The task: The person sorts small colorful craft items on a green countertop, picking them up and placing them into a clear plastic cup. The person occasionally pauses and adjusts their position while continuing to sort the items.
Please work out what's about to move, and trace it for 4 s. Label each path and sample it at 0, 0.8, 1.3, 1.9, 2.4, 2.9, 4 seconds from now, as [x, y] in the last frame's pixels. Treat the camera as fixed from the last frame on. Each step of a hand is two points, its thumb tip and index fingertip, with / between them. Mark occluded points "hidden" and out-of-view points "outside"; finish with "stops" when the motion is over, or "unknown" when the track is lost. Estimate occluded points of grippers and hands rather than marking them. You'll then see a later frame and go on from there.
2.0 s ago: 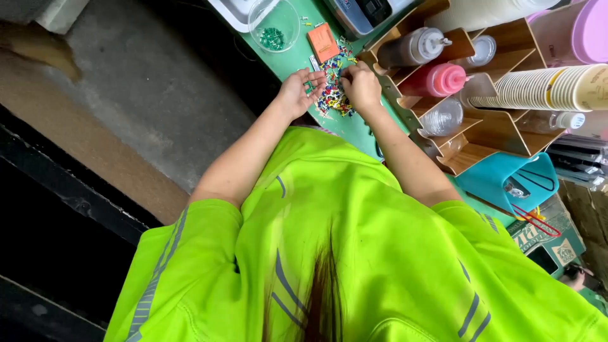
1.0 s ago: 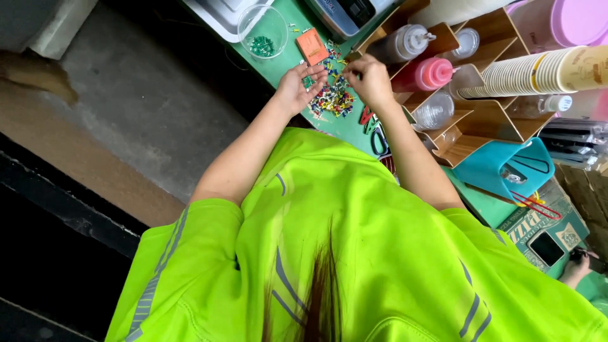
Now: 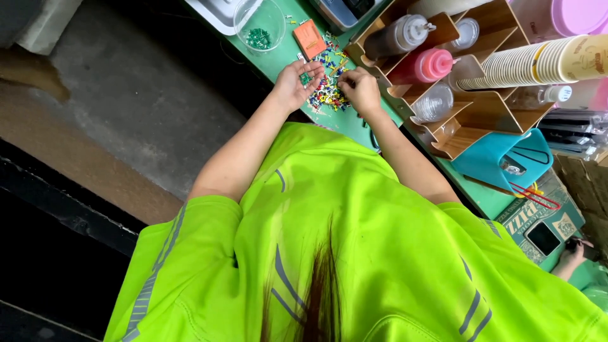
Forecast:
right hand: [340, 83]/[338, 82] [344, 82]/[343, 80] [323, 79]/[312, 70] [351, 95]/[350, 94] [349, 90]/[348, 88] stops

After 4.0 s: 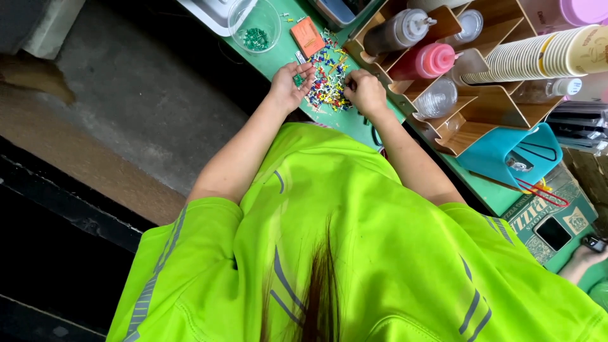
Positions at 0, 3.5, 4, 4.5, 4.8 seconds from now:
bunch of small green pins: [298, 80] [323, 75] [324, 74] [334, 65] [332, 35]
left hand: [296, 64]/[309, 64] [324, 52]/[337, 59] [326, 54]/[342, 63] [344, 48]/[354, 53] [342, 10]/[355, 13]

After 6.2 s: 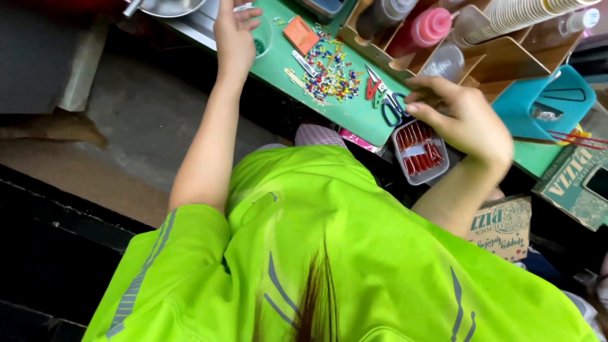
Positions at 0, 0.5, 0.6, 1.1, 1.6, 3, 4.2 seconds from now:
left hand: [239, 32]/outside [270, 83]/[283, 84] [268, 92]/[281, 93] [265, 102]/[280, 102] [256, 103]/[271, 101] [305, 92]/[319, 95] [316, 96]/[328, 97]
right hand: [410, 109]/[405, 83] [355, 94]/[353, 88] [348, 95]/[346, 86] [337, 80]/[337, 82] [336, 85]/[335, 81] [343, 104]/[340, 102] [359, 104]/[363, 105]

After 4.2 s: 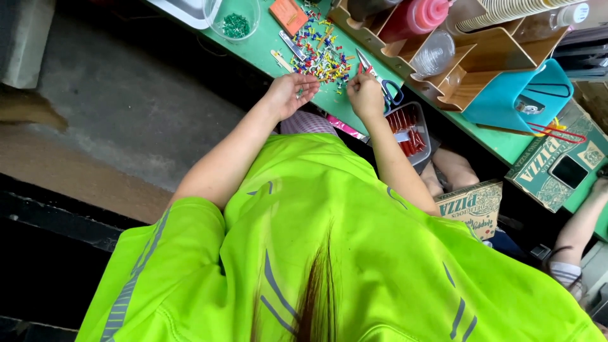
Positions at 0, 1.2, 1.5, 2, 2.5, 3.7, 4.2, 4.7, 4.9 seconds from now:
bunch of small green pins: [299, 93] [282, 95] [282, 96] [280, 95] [281, 96] hidden hidden hidden [336, 57]
left hand: [305, 76]/[318, 78] [288, 85]/[297, 83] [288, 85]/[298, 84] [282, 81]/[296, 83] [283, 82]/[297, 84] [322, 65]/[331, 62] [329, 65]/[336, 58] [338, 38]/[350, 44] [340, 26]/[355, 29]
right hand: [349, 86]/[352, 88] [333, 66]/[327, 61] [315, 70]/[319, 65] [335, 64]/[336, 63] [325, 69]/[326, 65] [346, 57]/[347, 57] [359, 64]/[356, 65] [347, 62]/[349, 50] [347, 52]/[360, 27]

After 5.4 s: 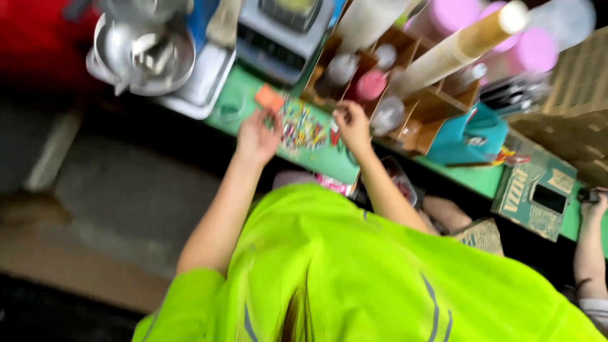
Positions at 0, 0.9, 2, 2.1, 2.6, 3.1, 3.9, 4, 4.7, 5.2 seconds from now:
bunch of small green pins: [285, 140] [251, 153] [265, 120] [261, 117] [256, 113] [259, 112] stops
left hand: [258, 108]/[266, 108] [240, 140]/[252, 137] [256, 104]/[274, 101] [252, 101]/[268, 97] [249, 96]/[262, 93] [251, 97]/[266, 93] stops
right hand: [335, 113]/[338, 105] [298, 131]/[300, 130] [282, 106]/[279, 101] [301, 92]/[299, 92] [300, 143]/[295, 142] [295, 145]/[293, 141] [300, 144]/[298, 141] [296, 145]/[294, 138] [298, 142]/[298, 139] [306, 135]/[304, 135]

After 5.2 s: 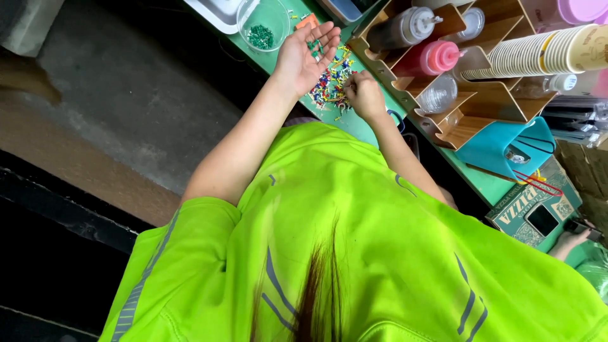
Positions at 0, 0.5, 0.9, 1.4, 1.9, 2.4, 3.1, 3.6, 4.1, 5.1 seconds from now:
bunch of small green pins: [314, 48] [327, 58] [316, 56] [313, 58] [310, 58] [313, 59] [312, 57] [309, 50] [314, 54] [316, 59]
left hand: [312, 25]/[331, 26] [325, 36]/[346, 40] [312, 33]/[333, 35] [311, 35]/[330, 37] [306, 36]/[327, 38] [311, 37]/[329, 39] [308, 35]/[327, 36] [308, 29]/[324, 28] [311, 33]/[331, 34] [315, 37]/[332, 39]
right hand: [350, 89]/[347, 88] [354, 59]/[350, 49] [344, 95]/[341, 94] [333, 92]/[337, 95] [340, 94]/[338, 94] [335, 97]/[336, 96] [340, 80]/[342, 79] [365, 46]/[364, 43] [333, 110]/[338, 100] [352, 76]/[352, 78]

